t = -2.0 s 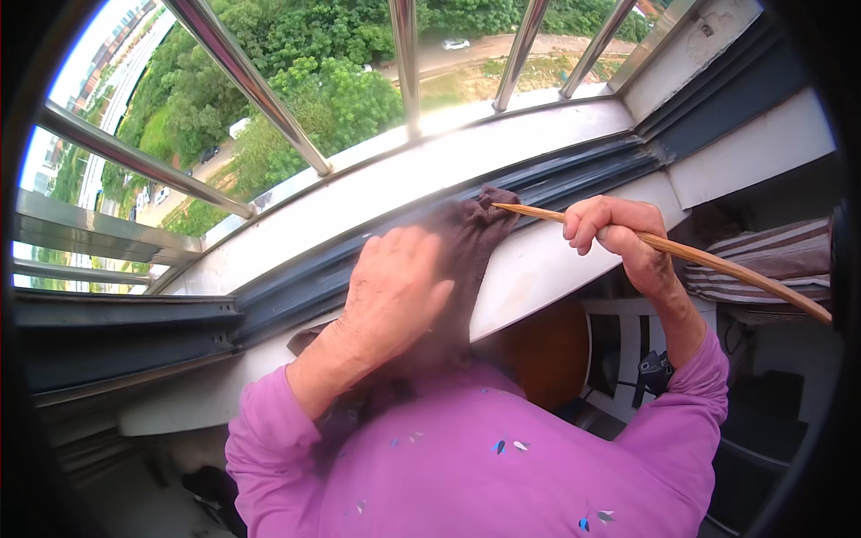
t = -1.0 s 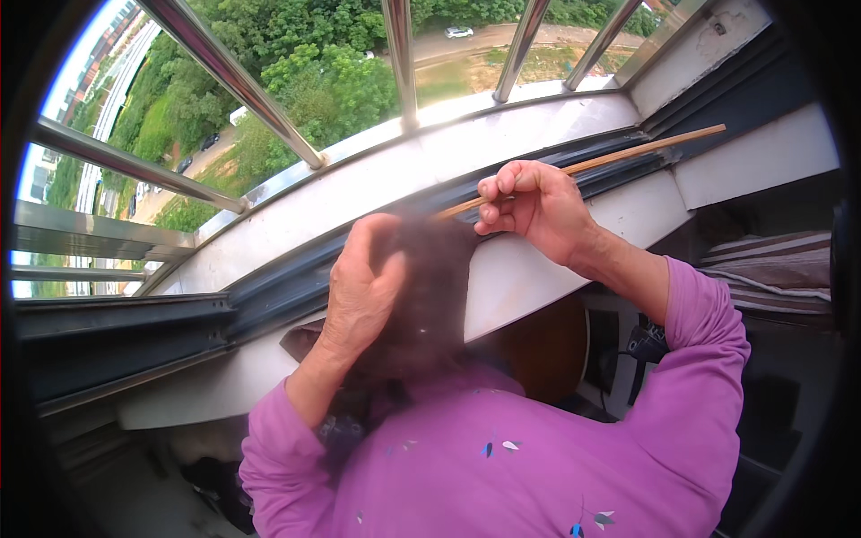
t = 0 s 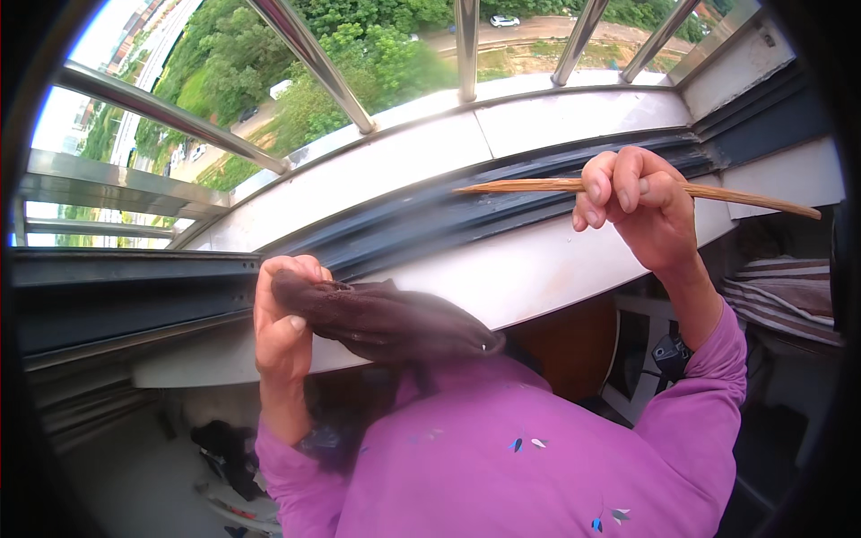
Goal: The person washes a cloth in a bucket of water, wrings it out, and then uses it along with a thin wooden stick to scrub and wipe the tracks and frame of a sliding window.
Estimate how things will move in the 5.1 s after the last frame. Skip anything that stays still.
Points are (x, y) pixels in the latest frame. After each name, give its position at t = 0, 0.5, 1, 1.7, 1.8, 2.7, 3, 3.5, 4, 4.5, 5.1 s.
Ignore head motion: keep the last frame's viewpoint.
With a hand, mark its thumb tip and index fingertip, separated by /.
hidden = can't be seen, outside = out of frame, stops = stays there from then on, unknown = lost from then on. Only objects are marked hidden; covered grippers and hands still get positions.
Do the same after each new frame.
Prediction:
dark brown cloth: (383, 320) (357, 256) (307, 217) (292, 244) (296, 252) (298, 297) (302, 294) (303, 292) (306, 287) stops
thin wooden stick: (639, 188) (643, 177) (643, 181) (566, 178) (560, 183) (328, 207) (416, 266) (418, 266) (424, 263) (456, 243) (436, 207)
left hand: (306, 315)/(294, 280) (297, 216)/(287, 168) (197, 225)/(184, 180) (247, 252)/(226, 220) (248, 258)/(228, 231) (261, 335)/(234, 316) (281, 351)/(251, 328) (291, 354)/(262, 332) (290, 357)/(263, 334) (285, 353)/(259, 331) (285, 351)/(260, 329)
right hand: (638, 191)/(635, 208) (666, 176)/(664, 190) (676, 182)/(673, 196) (605, 172)/(597, 186) (578, 182)/(573, 198) (448, 215)/(422, 205) (433, 231)/(406, 222) (427, 237)/(400, 221) (447, 232)/(418, 221) (455, 209)/(446, 207) (444, 143)/(444, 137)

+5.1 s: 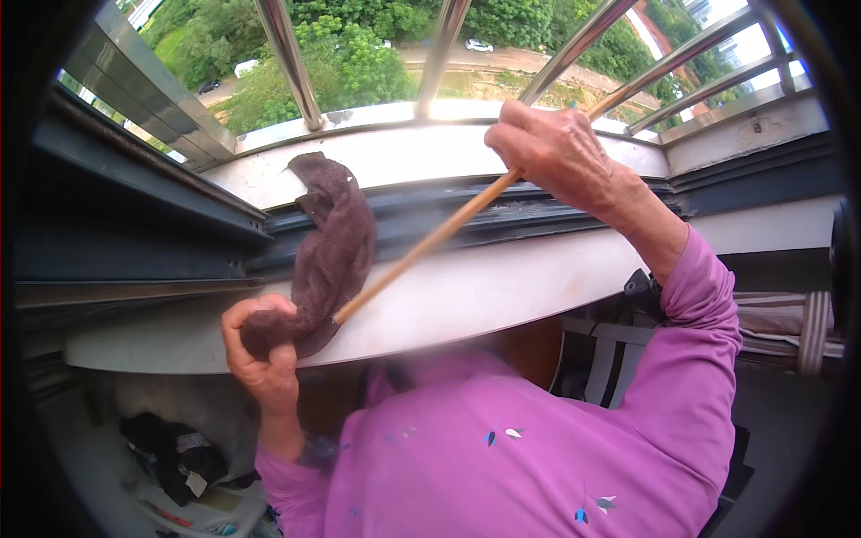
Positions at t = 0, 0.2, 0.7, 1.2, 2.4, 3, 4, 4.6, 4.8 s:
dark brown cloth: (331, 256) (330, 257) (329, 255) (330, 255) (365, 256) (537, 219) (527, 197) (665, 199) (661, 192)
thin wooden stick: (478, 203) (497, 114) (519, 239) (518, 232) (608, 284) (680, 311) (660, 318) (688, 296) (753, 236)
left hand: (288, 336)/(261, 306) (288, 341)/(262, 309) (281, 330)/(263, 308) (289, 331)/(271, 310) (359, 341)/(337, 304) (519, 296)/(521, 264) (475, 203)/(497, 195) (632, 205)/(650, 195) (630, 197)/(638, 187)
right hand: (500, 148)/(504, 143) (540, 118)/(540, 111) (545, 218)/(521, 206) (553, 221)/(532, 210) (455, 250)/(490, 242) (631, 252)/(631, 263) (615, 266)/(617, 274) (688, 235)/(692, 246) (717, 198)/(708, 217)

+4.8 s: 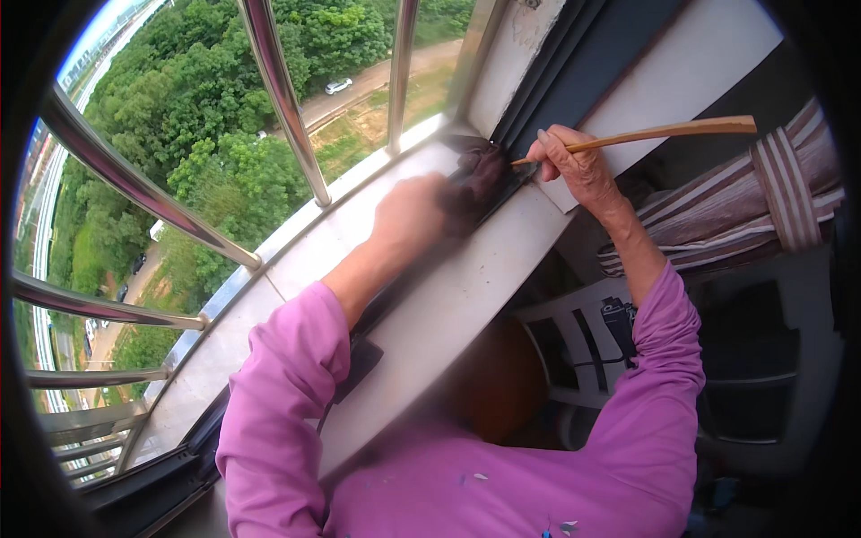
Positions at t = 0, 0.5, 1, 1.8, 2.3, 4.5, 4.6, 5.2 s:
dark brown cloth: (474, 182) (434, 222) (448, 207) (458, 195) (379, 268) (265, 373) (262, 374) (183, 328)
thin wooden stick: (626, 137) (612, 245) (617, 236) (570, 105) (547, 151) (372, 294) (370, 293) (429, 261)
left hand: (436, 221)/(443, 198) (373, 267)/(381, 255) (397, 254)/(406, 239) (408, 236)/(430, 218) (326, 312)/(344, 299) (252, 383)/(254, 340) (250, 383)/(248, 336) (176, 331)/(135, 287)
right hand: (542, 135)/(550, 162) (543, 200)/(544, 226) (551, 182)/(551, 212) (500, 140)/(519, 151) (473, 160)/(504, 195) (314, 297)/(331, 323) (311, 293)/(330, 320) (488, 221)/(504, 272)

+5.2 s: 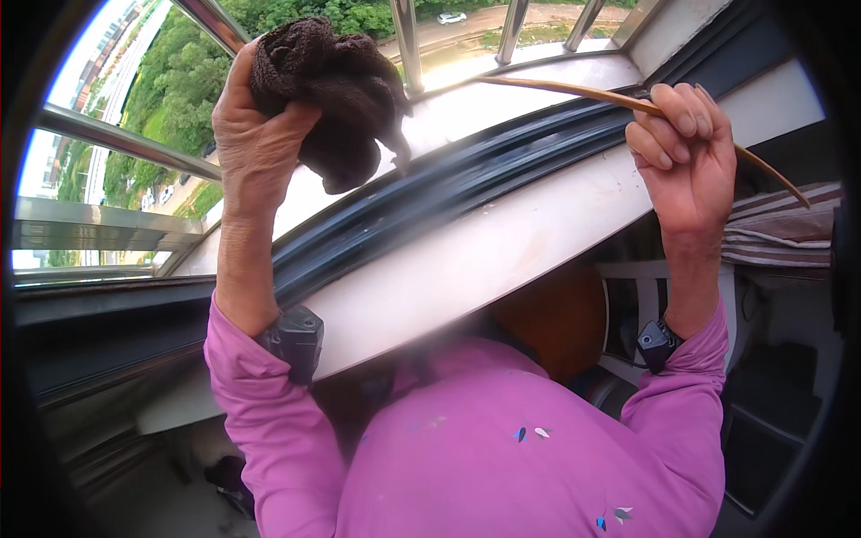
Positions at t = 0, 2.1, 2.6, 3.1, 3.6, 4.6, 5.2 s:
dark brown cloth: (334, 97) (271, 270) (272, 269) (257, 263) (276, 222) (335, 240) (316, 267)
thin wooden stick: (646, 108) (388, 231) (384, 238) (389, 163) (477, 79) (524, 201) (529, 185)
left hand: (322, 98)/(294, 37) (273, 290)/(230, 263) (272, 295)/(228, 263) (251, 287)/(207, 261) (282, 239)/(251, 177) (323, 258)/(340, 230) (309, 298)/(320, 246)
right hand: (701, 93)/(706, 135) (398, 211)/(396, 211) (389, 214)/(393, 203) (401, 122)/(398, 116) (546, 126)/(545, 110) (585, 195)/(587, 189) (584, 204)/(582, 194)

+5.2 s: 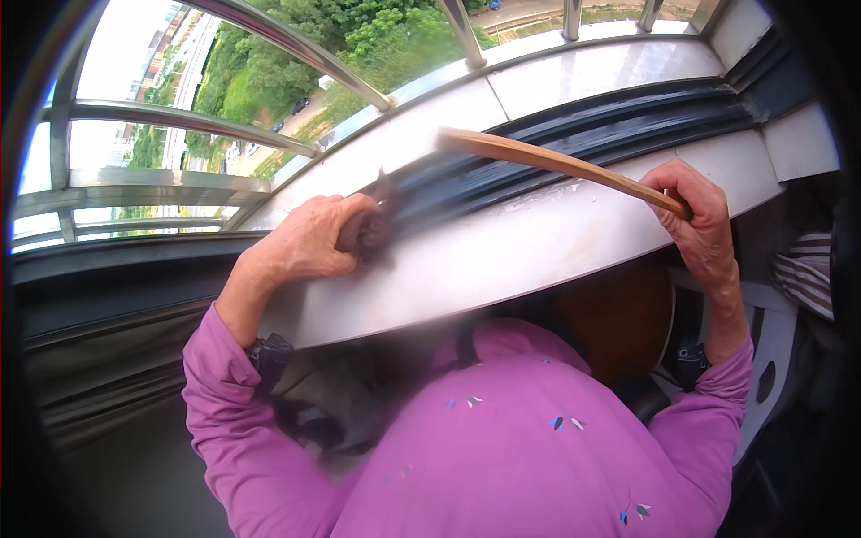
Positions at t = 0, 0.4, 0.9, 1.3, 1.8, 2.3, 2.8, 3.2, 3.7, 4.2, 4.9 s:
dark brown cloth: (369, 231) (364, 230) (477, 75) (267, 184) (332, 232) (609, 102) (661, 75) (719, 129) (719, 141) (571, 97) (649, 76)
thin wooden stick: (592, 172) (614, 213) (803, 197) (782, 181) (771, 151) (826, 257) (828, 324) (819, 339) (809, 331) (832, 304) hidden
left hand: (358, 261)/(375, 212) (373, 257)/(363, 220) (391, 25)/(404, 15) (192, 156)/(231, 127) (348, 245)/(336, 221) (601, 52)/(599, 50) (685, 59)/(685, 44) (750, 120)/(746, 110) (755, 143)/(724, 125) (632, 180)/(608, 148) (665, 65)/(679, 42)
right hand: (650, 203)/(648, 190) (656, 216)/(658, 208) (719, 202)/(717, 197) (734, 180)/(727, 172) (706, 192)/(703, 188) (759, 246)/(755, 241) (777, 299)/(774, 291) (775, 318)/(768, 308) (765, 315)/(759, 308) (784, 283)/(779, 274) unknown

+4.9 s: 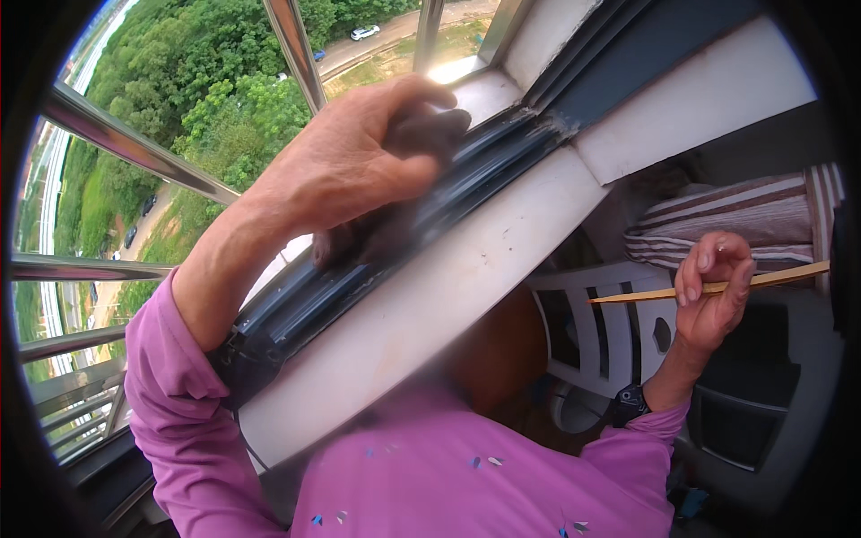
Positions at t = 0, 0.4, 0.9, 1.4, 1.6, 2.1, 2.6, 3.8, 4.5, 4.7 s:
dark brown cloth: (404, 182) (456, 187) (380, 177) (393, 180) (393, 191) (396, 196) (441, 159) (457, 183) (474, 172) (473, 174)
thin wooden stick: (710, 286) (710, 248) (683, 175) (670, 177) (651, 164) (644, 159) (708, 223) (690, 226) (705, 163) (701, 158)
left hand: (419, 163)/(441, 117) (441, 195)/(468, 165) (374, 177)/(397, 143) (379, 200)/(400, 160) (375, 214)/(396, 176) (376, 220)/(396, 183) (434, 182)/(457, 139) (514, 242)/(516, 230) (492, 239)/(507, 189) (485, 247)/(494, 198)
right hand: (754, 270)/(718, 249) (801, 252)/(771, 219) (710, 142)/(665, 125) (676, 135)/(628, 128) (641, 129)/(599, 136) (646, 118)/(607, 133) (748, 203)/(720, 199) (629, 136)/(588, 155) (627, 112)/(608, 142) (612, 111)/(596, 150)

